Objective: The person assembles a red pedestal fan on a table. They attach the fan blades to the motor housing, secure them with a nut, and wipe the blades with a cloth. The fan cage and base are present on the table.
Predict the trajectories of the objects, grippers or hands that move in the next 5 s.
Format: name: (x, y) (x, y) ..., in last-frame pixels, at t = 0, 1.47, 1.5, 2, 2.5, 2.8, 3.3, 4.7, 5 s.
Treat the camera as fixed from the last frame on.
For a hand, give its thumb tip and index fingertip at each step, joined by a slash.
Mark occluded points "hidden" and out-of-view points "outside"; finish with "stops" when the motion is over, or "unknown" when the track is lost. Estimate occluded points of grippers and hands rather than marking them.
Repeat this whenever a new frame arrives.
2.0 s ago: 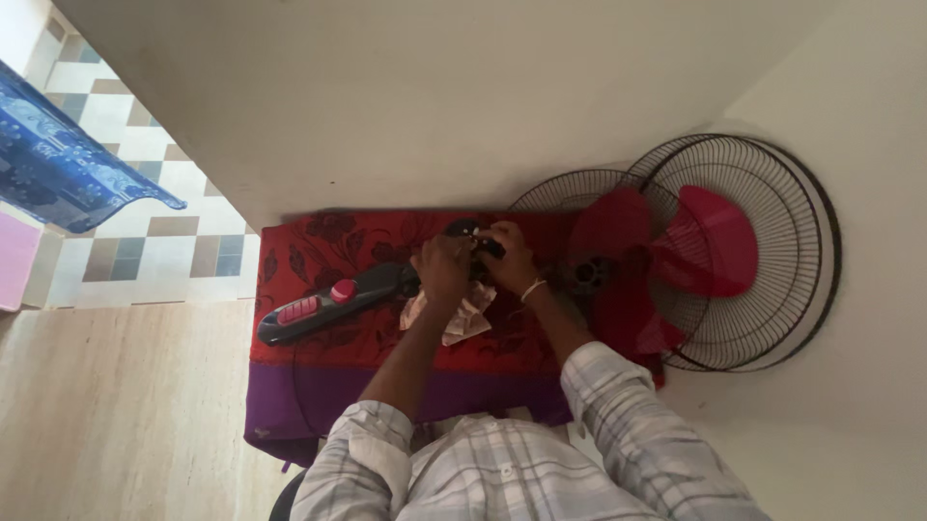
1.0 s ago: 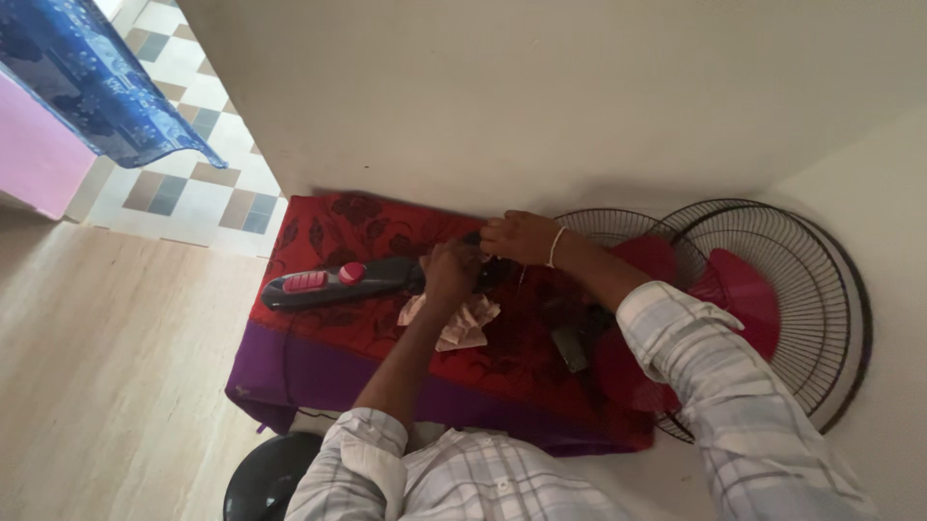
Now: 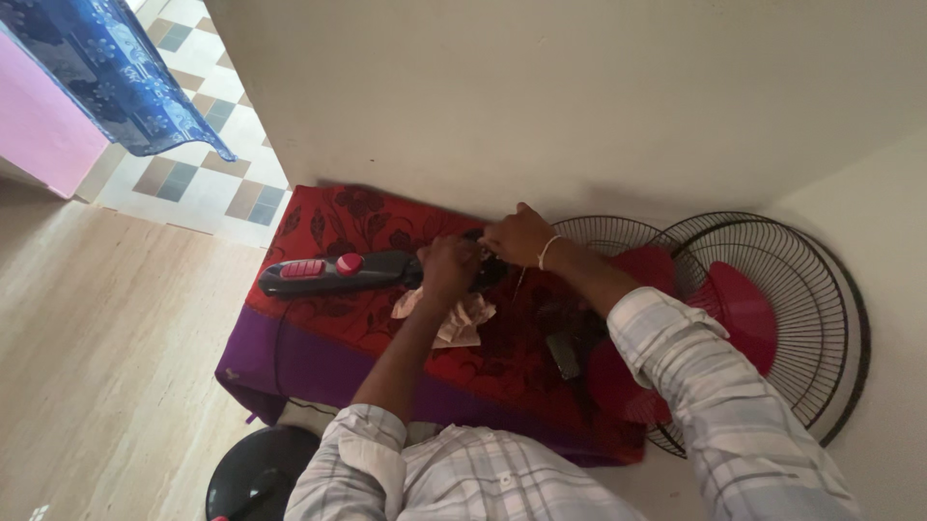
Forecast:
left hand: (475, 253)/(478, 252) (477, 256)/(473, 255) (477, 256)/(474, 255) (476, 251)/(474, 248) (477, 259)/(479, 252) (472, 257)/(470, 246) (477, 241)/(480, 238) (485, 242)/(482, 229) (484, 245)/(476, 242)

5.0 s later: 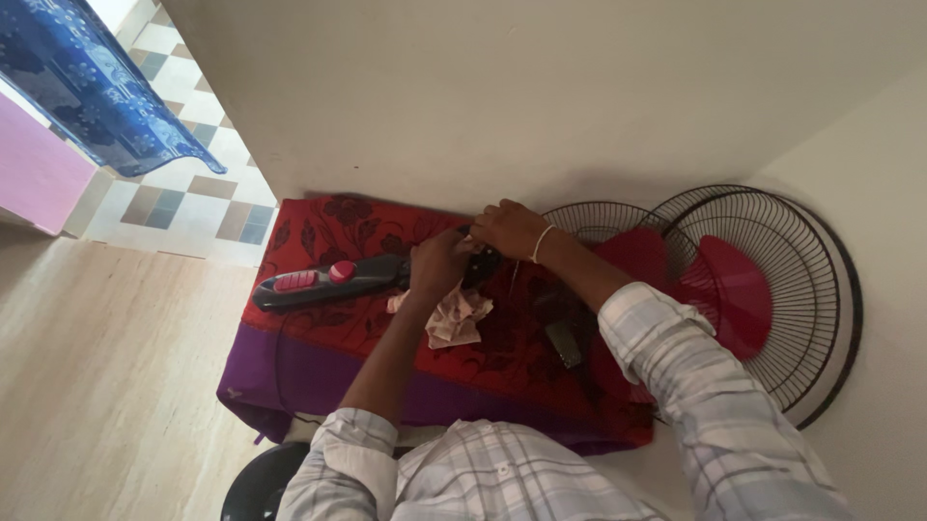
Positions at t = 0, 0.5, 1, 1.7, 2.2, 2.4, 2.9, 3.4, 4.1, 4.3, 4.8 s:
pale pink patterned cloth: (452, 313) (453, 311) (454, 308) (453, 304) (454, 303) (452, 301) (448, 302) (426, 272) (425, 345) (449, 356) (464, 357)
left hand: (474, 244)/(465, 241) (461, 248)/(458, 239) (463, 246)/(455, 243) (454, 246)/(445, 233) (458, 244)/(452, 229) (463, 247)/(449, 231) (444, 254)/(434, 245) (364, 242)/(357, 243) (412, 403)/(429, 391) (420, 360)/(428, 351) (466, 361)/(469, 327)
right hand: (486, 240)/(481, 237) (474, 246)/(496, 249) (483, 239)/(492, 240) (484, 240)/(478, 235) (480, 243)/(492, 247) (482, 243)/(482, 240) (482, 246)/(488, 228) (488, 238)/(490, 231) (507, 212)/(503, 206) (506, 263)/(505, 249) (508, 278)/(502, 286)

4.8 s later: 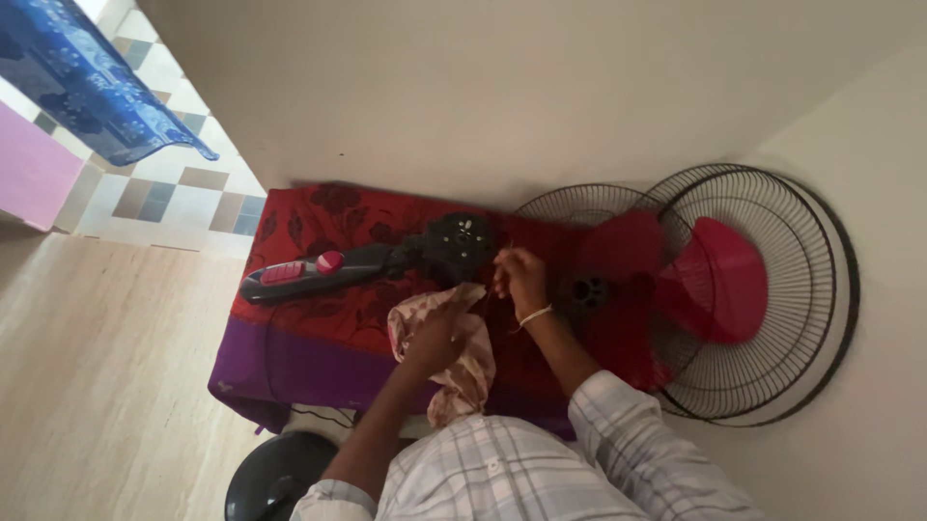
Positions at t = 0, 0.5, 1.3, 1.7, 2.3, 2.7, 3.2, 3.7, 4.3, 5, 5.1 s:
pale pink patterned cloth: (455, 347) (470, 337) (426, 294) stops
black wire rear fan grille with handle: (587, 292) (587, 292) (601, 283) (583, 292) (609, 283) (658, 275) (648, 272) (533, 231) (493, 230) (489, 239) (491, 239)
left hand: (461, 338)/(463, 304) (462, 346)/(470, 318) (420, 308)/(416, 302) (484, 341)/(461, 310) (489, 335)/(479, 316) (510, 321)/(517, 306) (474, 268)/(496, 287) (396, 317)/(385, 264) (386, 344)/(374, 275) (389, 342)/(381, 276) (379, 334)/(382, 272)
right hand: (503, 254)/(497, 261) (487, 339)/(481, 314) (688, 328)/(720, 311) (681, 338)/(716, 324) (719, 337)/(722, 330) (792, 367)/(803, 360) (844, 380)/(835, 383) (698, 284)/(702, 270) (622, 245)/(629, 226) (620, 256)/(631, 247) (622, 253)/(626, 255)

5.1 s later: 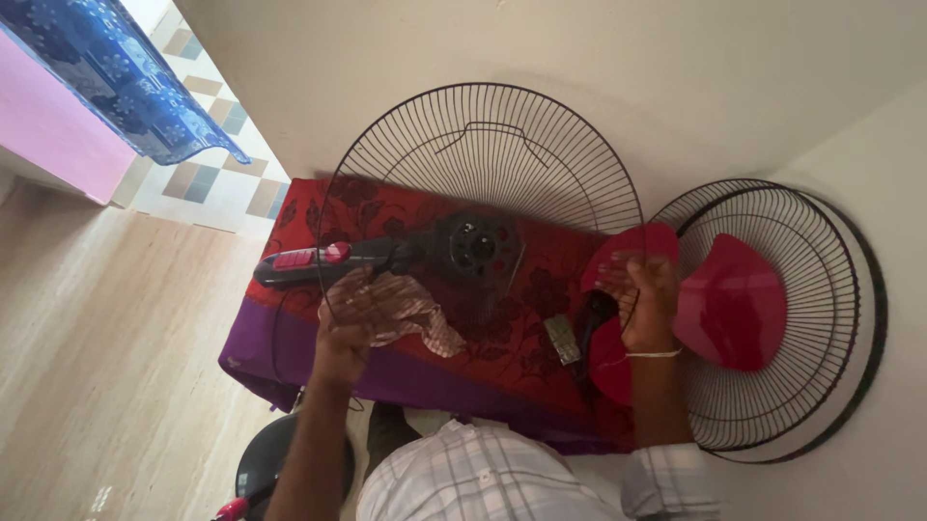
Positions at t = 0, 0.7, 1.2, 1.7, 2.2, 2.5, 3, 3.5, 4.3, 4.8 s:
left hand: (363, 335)/(371, 271) (333, 311)/(325, 234) (349, 325)/(358, 254) (374, 322)/(359, 265) (337, 322)/(347, 249) (352, 313)/(351, 257) (357, 304)/(354, 258) (339, 263)/(361, 249) (425, 274)/(418, 251) (417, 300)/(411, 259)
right hand: (630, 258)/(634, 260) (595, 288)/(586, 285) (615, 314)/(605, 286) (584, 316)/(587, 297) (614, 302)/(596, 280) (608, 290)/(598, 262) (614, 272)/(604, 261) (611, 284)/(590, 262) (623, 313)/(609, 284) (613, 308)/(604, 278)

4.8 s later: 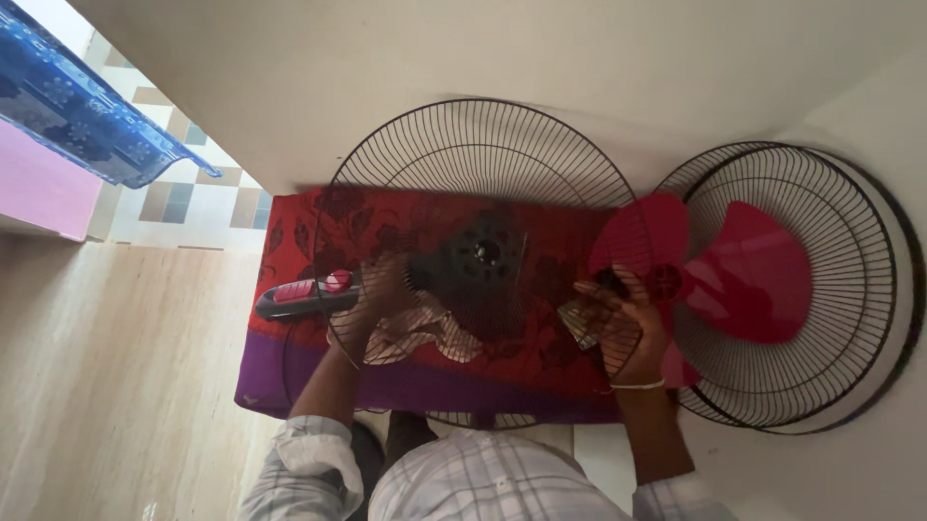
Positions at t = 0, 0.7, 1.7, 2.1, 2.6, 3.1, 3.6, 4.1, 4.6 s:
black wire rear fan grille with handle: (484, 253) (480, 275) stops
left hand: (423, 301)/(411, 259) (426, 298)/(418, 260) (332, 276)/(348, 264) (341, 284)/(352, 266) (341, 283)/(355, 269) (341, 285)/(352, 269) (338, 285)/(351, 270) (341, 288)/(352, 271) (345, 289)/(354, 272)
right hand: (630, 300)/(617, 266) (614, 318)/(605, 287) (606, 330)/(604, 299) (602, 334)/(598, 299) (595, 331)/(596, 297) (593, 332)/(592, 296) (589, 336)/(587, 299) (590, 329)/(589, 292) (591, 328)/(589, 295)

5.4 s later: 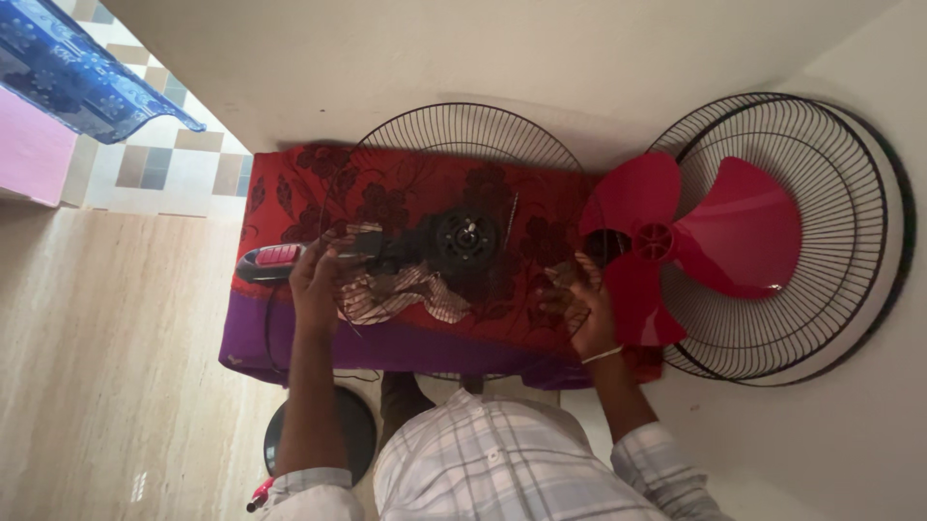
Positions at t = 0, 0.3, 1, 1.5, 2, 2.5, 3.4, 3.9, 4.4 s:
left hand: (329, 253)/(336, 236) (336, 260)/(335, 237) (338, 265)/(351, 249) (338, 260)/(347, 244) (340, 261)/(347, 248) (327, 259)/(326, 241) (266, 244)/(283, 241) stops
right hand: (574, 279)/(574, 253) (575, 280)/(578, 251) (579, 279)/(579, 251) (575, 282)/(576, 251) (575, 279)/(575, 252) (586, 287)/(579, 281) (566, 259)/(594, 231) (590, 243)/(605, 225) (589, 233)/(595, 231)

